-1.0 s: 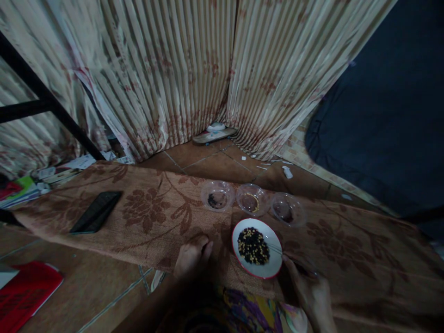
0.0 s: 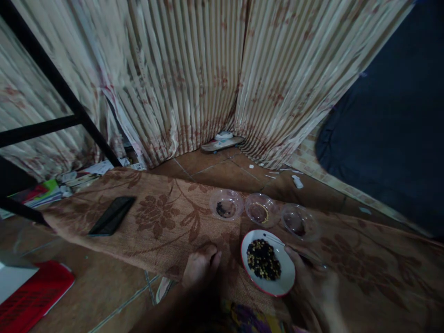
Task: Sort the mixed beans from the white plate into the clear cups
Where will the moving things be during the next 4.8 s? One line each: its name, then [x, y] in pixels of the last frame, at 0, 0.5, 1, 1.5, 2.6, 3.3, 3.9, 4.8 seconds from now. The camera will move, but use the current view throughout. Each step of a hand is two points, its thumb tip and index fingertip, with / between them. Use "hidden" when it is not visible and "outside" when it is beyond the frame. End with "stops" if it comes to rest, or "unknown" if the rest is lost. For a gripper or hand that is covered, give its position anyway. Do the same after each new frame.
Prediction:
metal tweezers: [295, 252] [268, 220] [307, 271] [299, 268] [302, 266] [253, 213] [314, 268] [297, 265]
right hand: [288, 250]/[286, 249] [259, 217]/[257, 217] [301, 269]/[300, 268] [292, 267]/[291, 265] [296, 265]/[294, 265] [247, 210]/[244, 211] [304, 266]/[304, 265] [292, 264]/[290, 262]

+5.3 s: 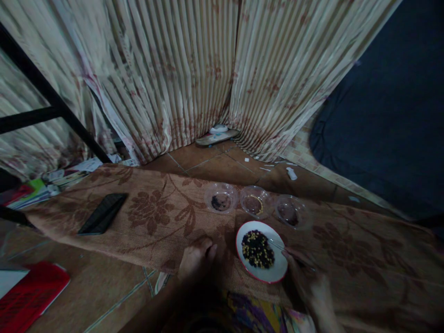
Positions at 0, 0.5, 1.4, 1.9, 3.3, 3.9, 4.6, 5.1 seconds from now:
metal tweezers: [291, 255] [317, 251] [290, 252] [290, 253] [324, 259] [299, 264] [300, 264] [296, 261]
right hand: [286, 254]/[283, 252] [307, 245]/[303, 243] [285, 253]/[283, 250] [284, 252]/[281, 250] [313, 253]/[313, 253] [296, 264]/[292, 263] [295, 264]/[291, 262] [291, 262]/[287, 260]

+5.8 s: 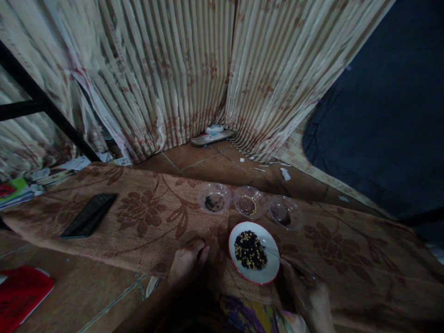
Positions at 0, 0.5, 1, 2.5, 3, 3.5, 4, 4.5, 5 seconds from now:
metal tweezers: [289, 264] [325, 237] [303, 264] [293, 240] [297, 237] [293, 268] stops
right hand: [285, 263]/[281, 262] [316, 233]/[314, 233] [294, 263]/[293, 260] [285, 239]/[283, 238] [286, 234]/[285, 234] [284, 268]/[284, 266] [286, 268]/[284, 266] [282, 269]/[277, 266] [287, 269]/[285, 268]

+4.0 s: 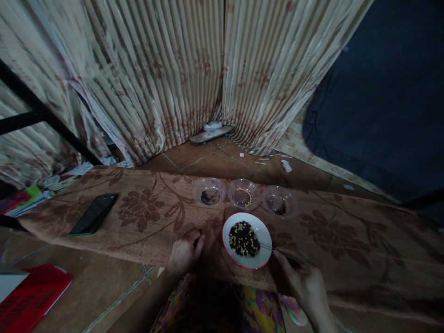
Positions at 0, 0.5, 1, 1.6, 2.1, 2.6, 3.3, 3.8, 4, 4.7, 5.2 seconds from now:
metal tweezers: [283, 254] [279, 255] [282, 255] [282, 256] [289, 254] [311, 224] [284, 254] [282, 253] stops
right hand: [277, 254]/[276, 253] [272, 255]/[269, 253] [277, 254]/[277, 254] [276, 255]/[276, 255] [282, 253]/[282, 253] [301, 220]/[302, 220] [279, 255]/[279, 254] [275, 252]/[274, 251] [276, 253]/[275, 252] [278, 253]/[277, 253] [273, 250]/[272, 250]

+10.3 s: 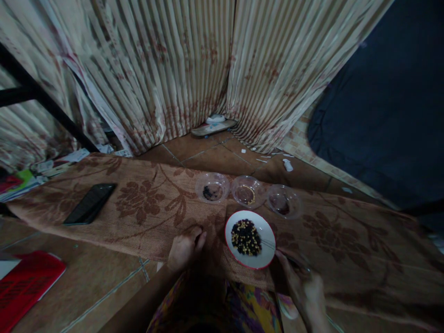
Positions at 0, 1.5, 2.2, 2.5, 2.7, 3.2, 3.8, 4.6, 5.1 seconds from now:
metal tweezers: [285, 254] [286, 255] [287, 257] [286, 257] [287, 256] [321, 222] [289, 258] [282, 252] [292, 246]
right hand: [280, 254]/[277, 252] [280, 253]/[278, 252] [280, 256]/[279, 256] [281, 256]/[280, 255] [281, 256]/[280, 255] [313, 218]/[313, 220] [284, 256]/[281, 254] [278, 251]/[275, 249] [283, 242]/[281, 242]

